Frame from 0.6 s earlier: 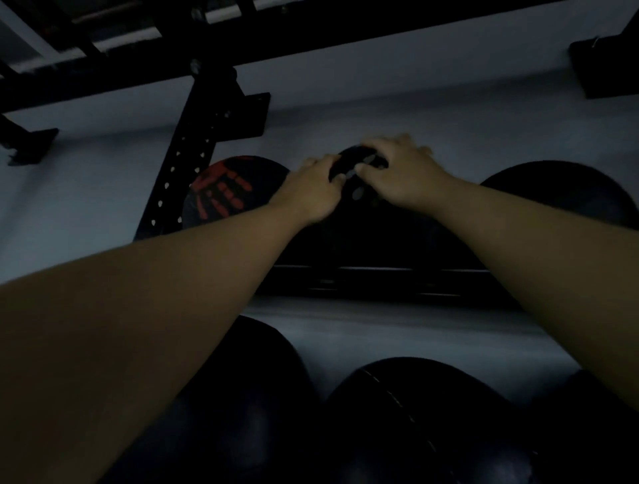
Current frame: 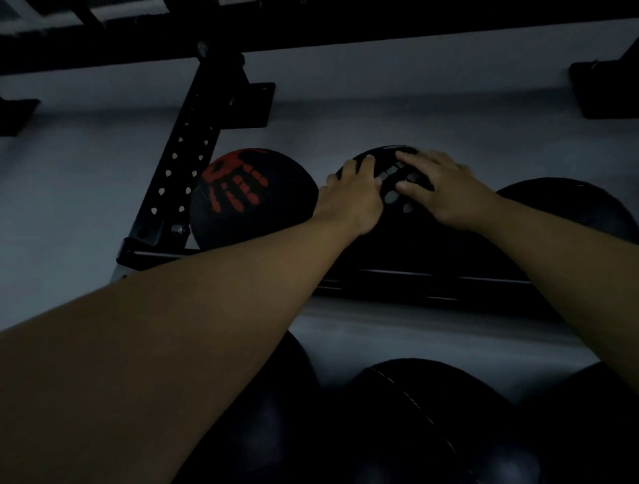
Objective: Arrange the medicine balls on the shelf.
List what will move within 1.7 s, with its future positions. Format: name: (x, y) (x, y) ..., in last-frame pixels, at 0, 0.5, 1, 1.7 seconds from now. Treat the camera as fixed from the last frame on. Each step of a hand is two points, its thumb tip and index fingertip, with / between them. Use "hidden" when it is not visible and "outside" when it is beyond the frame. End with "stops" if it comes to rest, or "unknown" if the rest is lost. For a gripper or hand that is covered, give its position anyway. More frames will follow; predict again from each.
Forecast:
black medicine ball with gray handprint: (397, 211) (372, 211) (344, 207) (344, 207)
left hand: (377, 179)/(368, 155) (299, 172)/(303, 154) (215, 179)/(216, 160) (216, 181)/(216, 161)
right hand: (398, 182)/(399, 153) (320, 169)/(332, 146) (212, 187)/(226, 156) (220, 190)/(234, 157)

